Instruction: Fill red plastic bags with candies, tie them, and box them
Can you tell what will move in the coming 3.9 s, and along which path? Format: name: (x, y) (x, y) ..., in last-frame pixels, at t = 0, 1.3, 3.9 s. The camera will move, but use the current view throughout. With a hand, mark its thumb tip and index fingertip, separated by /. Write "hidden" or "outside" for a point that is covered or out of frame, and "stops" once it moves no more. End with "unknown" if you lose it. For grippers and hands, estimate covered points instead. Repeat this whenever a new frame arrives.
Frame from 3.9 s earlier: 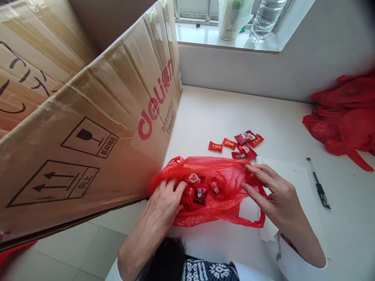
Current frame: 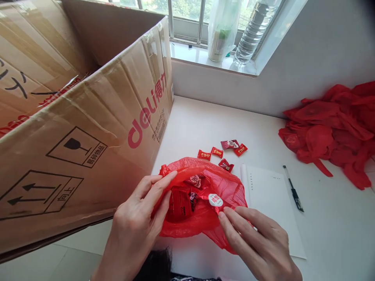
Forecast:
red plastic bag of candies: (199, 199) (206, 201) (200, 218)
right hand: (237, 227)/(219, 220) (347, 194)/(361, 149) (200, 207)/(191, 202)

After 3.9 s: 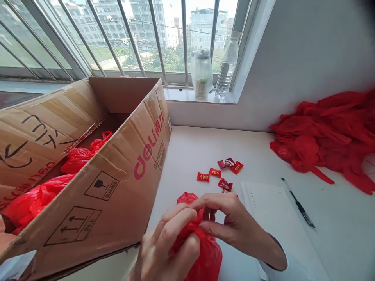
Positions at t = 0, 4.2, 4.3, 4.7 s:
red plastic bag of candies: hidden (262, 164) (230, 190) (201, 237)
right hand: (198, 228)/(189, 223) (302, 167)/(301, 172) (264, 199)/(267, 200) (214, 246)/(211, 231)

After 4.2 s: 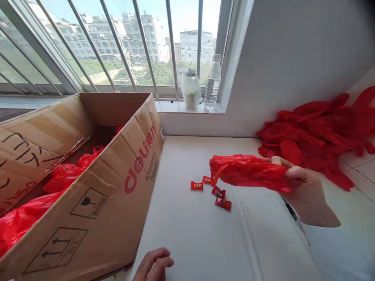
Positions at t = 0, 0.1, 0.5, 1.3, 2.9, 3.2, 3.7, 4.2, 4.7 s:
red plastic bag of candies: (249, 172) (221, 200) (195, 253) (194, 253) (204, 264) outside (208, 280) (205, 270) (199, 273)
right hand: (283, 172)/(283, 177) (253, 206)/(255, 207) (208, 261)/(206, 244) (228, 264)/(219, 224) (247, 277)/(245, 256) (228, 264)/(217, 269) outside/(231, 269) (223, 261)/(253, 267) (217, 263)/(208, 265)

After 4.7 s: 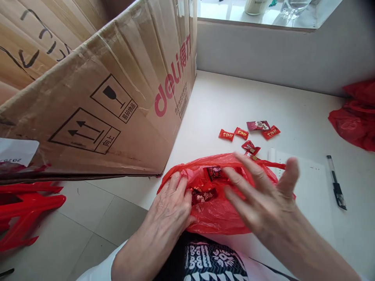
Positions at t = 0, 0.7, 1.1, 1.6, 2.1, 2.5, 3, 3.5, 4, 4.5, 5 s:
red plastic bag of candies: (217, 195) (218, 193) (219, 188) (230, 183) (225, 175) (230, 177) (210, 180) (211, 178) (204, 175) (210, 180) (213, 179)
left hand: (186, 216)/(195, 193) (186, 204)/(194, 186) (197, 195)/(207, 178) (200, 176)/(213, 165) (209, 174)/(217, 167) (208, 176)/(216, 165) (193, 183)/(196, 176) (193, 183)/(192, 178) (183, 179)/(189, 169) (189, 189)/(187, 180) (192, 182)/(195, 185)
right hand: (239, 195)/(226, 193) (229, 198)/(225, 209) (247, 223)/(229, 215) (253, 190)/(246, 174) (243, 174)/(238, 169) (258, 179)/(254, 186) (204, 186)/(210, 176) (224, 179)/(225, 183) (218, 180)/(225, 172) (241, 177)/(230, 169) (238, 175)/(231, 171)

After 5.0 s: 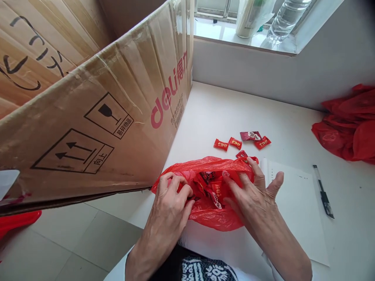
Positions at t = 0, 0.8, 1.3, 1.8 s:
dark red wrapped candy: (199, 197) (211, 207) (253, 181) (291, 157)
left hand: (188, 196)/(192, 200) (199, 217)/(206, 218) unknown
right hand: (234, 188)/(227, 183) (240, 193)/(230, 185) (229, 194)/(223, 186) (301, 167)/(301, 158)

